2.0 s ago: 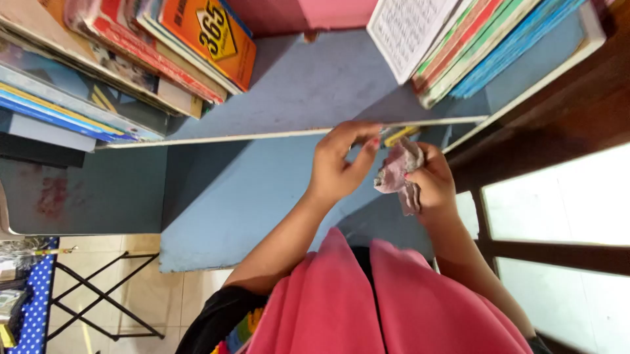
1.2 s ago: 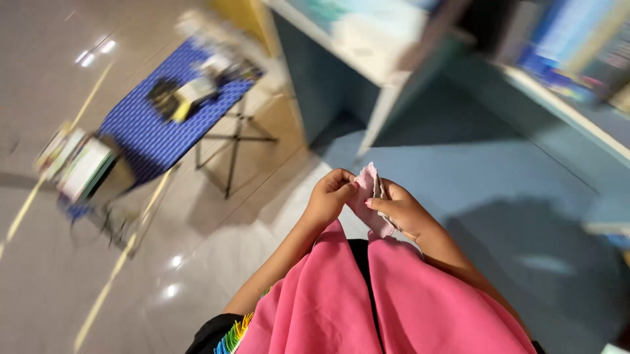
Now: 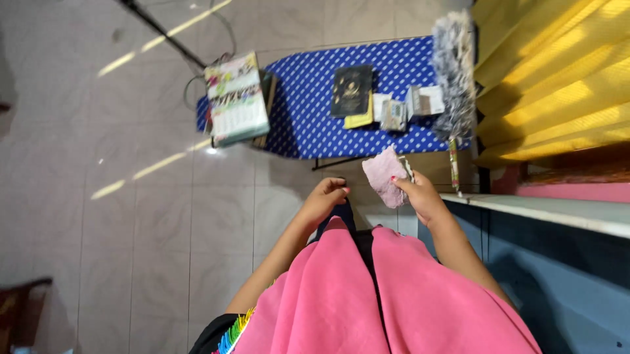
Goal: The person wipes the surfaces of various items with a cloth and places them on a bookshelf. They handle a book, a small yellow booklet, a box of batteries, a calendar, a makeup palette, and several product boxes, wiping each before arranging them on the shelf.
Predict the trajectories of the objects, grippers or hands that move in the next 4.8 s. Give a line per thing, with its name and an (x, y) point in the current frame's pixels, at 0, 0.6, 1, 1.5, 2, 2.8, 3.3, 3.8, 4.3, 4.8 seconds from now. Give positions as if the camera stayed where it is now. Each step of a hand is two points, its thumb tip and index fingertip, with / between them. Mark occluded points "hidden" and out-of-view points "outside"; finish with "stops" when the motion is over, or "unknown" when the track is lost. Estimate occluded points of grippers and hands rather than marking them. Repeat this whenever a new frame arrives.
pink cloth: (387, 175) (385, 145) (392, 149) (403, 160) (350, 136) (341, 242) (226, 288) outside outside outside
black book with gold print: (351, 91) (334, 102) (326, 94) (317, 108) (349, 112) (287, 296) (205, 287) (256, 337) outside outside
left hand: (343, 191)/(344, 184) (352, 133)/(325, 120) (349, 127)/(318, 105) (327, 135)/(313, 127) (334, 148)/(368, 121) (295, 247)/(350, 254) (209, 253)/(268, 255) (260, 293)/(308, 304) outside outside
right hand: (397, 180)/(392, 173) (390, 150)/(388, 146) (398, 153)/(395, 149) (408, 164)/(408, 155) (360, 174)/(363, 146) (326, 275)/(346, 248) (228, 320)/(222, 294) outside/(262, 350) outside outside

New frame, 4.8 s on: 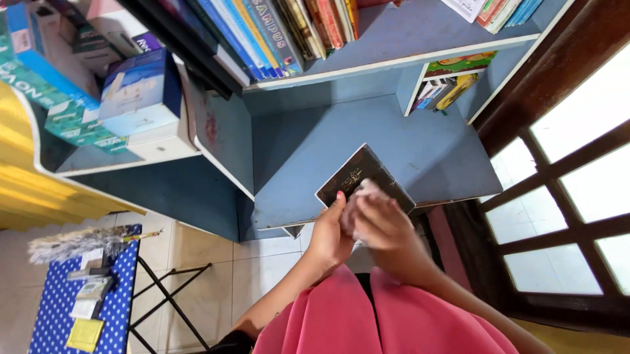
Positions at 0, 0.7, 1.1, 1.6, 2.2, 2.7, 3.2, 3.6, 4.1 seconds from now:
pink cloth: (358, 206) (358, 127) (323, 129) (290, 143) (367, 126) (421, 133) (497, 106) (507, 88) outside
black book with gold print: (362, 182) (367, 151) (347, 154) (332, 151) (354, 161) (372, 151) (425, 128) (457, 92) outside
left hand: (337, 193)/(355, 193) (332, 129)/(355, 133) (298, 126)/(322, 125) (273, 122)/(298, 121) (329, 125)/(340, 123) (365, 91)/(369, 91) (454, 39)/(457, 38) outside outside
right hand: (368, 231)/(359, 217) (355, 165)/(344, 142) (312, 163)/(305, 141) (290, 173)/(281, 152) (365, 145)/(366, 127) (426, 104)/(412, 108) (487, 100)/(483, 104) (505, 74)/(512, 79) outside

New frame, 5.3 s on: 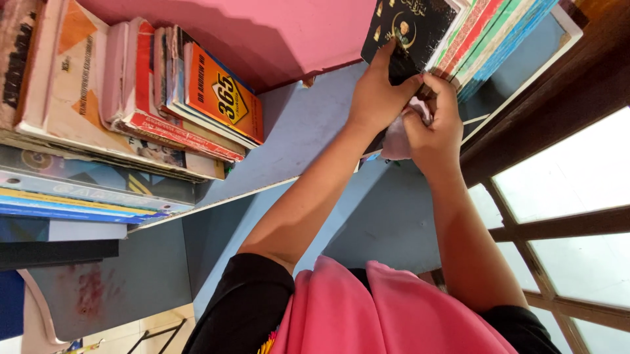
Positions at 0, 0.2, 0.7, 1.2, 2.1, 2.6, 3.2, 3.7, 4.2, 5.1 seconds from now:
pink cloth: (402, 134) (403, 135) (421, 139) (298, 274) outside outside outside outside outside outside
black book with gold print: (407, 31) (405, 32) (415, 42) stops
left hand: (418, 79)/(389, 36) (416, 82)/(390, 39) (410, 161)/(397, 122) (289, 288)/(293, 286) outside outside outside outside outside outside
right hand: (410, 110)/(422, 77) (410, 110)/(423, 80) (434, 127)/(435, 112) (299, 268)/(296, 256) outside outside outside outside outside outside

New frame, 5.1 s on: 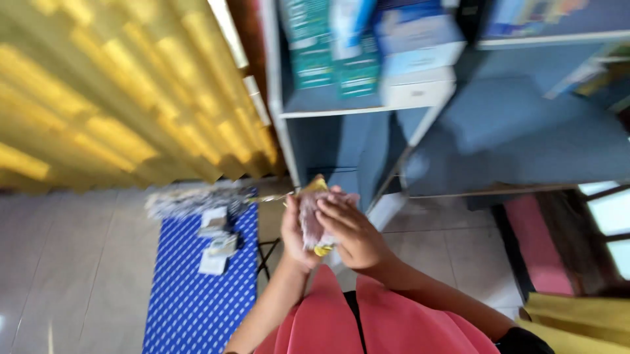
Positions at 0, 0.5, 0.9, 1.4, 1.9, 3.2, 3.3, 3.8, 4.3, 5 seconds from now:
pink cloth: (317, 216) (477, 177) (534, 114) (545, 80) (561, 81) outside outside outside outside outside
small yellow booklet: (317, 197) (478, 154) (522, 102) (514, 65) (546, 52) outside outside outside outside outside
left hand: (281, 192)/(328, 181) (462, 137)/(518, 149) (514, 80)/(554, 82) (521, 35)/(518, 40) (563, 17)/(550, 27) outside outside outside outside outside
right hand: (335, 232)/(317, 211) (490, 205)/(479, 181) (539, 142)/(530, 118) (561, 72)/(543, 69) (563, 67)/(550, 69) outside outside outside outside outside

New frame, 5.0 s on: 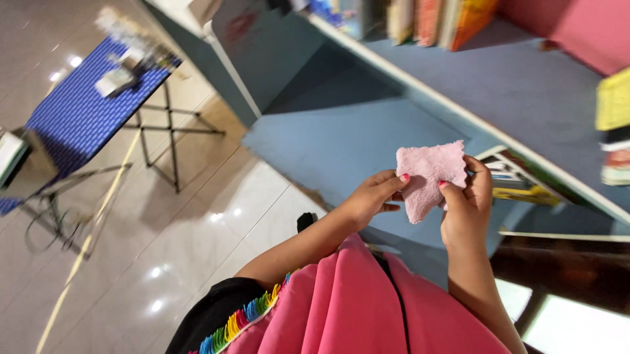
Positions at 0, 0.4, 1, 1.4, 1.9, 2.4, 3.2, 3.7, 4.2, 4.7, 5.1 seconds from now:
pink cloth: (429, 177) (296, 203) (135, 230) (93, 199) (66, 109) (77, 87) (60, 76) (38, 80) (31, 131) outside outside
kitchen timer box: hidden hidden hidden (98, 73) (98, 73) (98, 73) (72, 95) (36, 74) (93, 141) (59, 109) (77, 97)
left hand: (403, 173)/(410, 177) (277, 197)/(285, 196) (109, 233)/(116, 233) (59, 204)/(64, 198) (26, 127)/(36, 122) (50, 100)/(62, 100) (41, 85)/(60, 91) outside/(25, 43) (63, 111)/(86, 132) outside/(23, 101) (23, 60)/(53, 88)
right hand: (445, 184)/(460, 157) (306, 200)/(305, 185) (142, 227)/(142, 218) (100, 195)/(101, 190) (64, 101)/(64, 102) (75, 83)/(80, 86) (59, 74)/(66, 75) (38, 77)/(43, 78) (34, 156)/(29, 137) outside (2, 123)/outside

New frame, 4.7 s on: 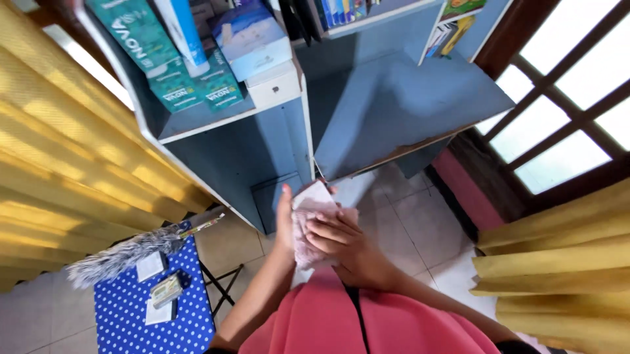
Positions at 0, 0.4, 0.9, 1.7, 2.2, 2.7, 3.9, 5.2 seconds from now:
pink cloth: (317, 231) (314, 210) (420, 121) (486, 6) outside outside outside (477, 21)
kitchen timer box: (312, 204) (301, 192) (382, 135) (418, 48) outside outside outside (443, 48)
left hand: (284, 185)/(326, 184) (277, 170)/(315, 170) (386, 99)/(429, 100) outside/(490, 7) outside outside outside (440, 37)/(429, 40)
right hand: (340, 252)/(312, 233) (325, 225)/(304, 204) (423, 149)/(409, 123) (493, 22)/(485, 0) outside outside outside (463, 13)/(456, 22)

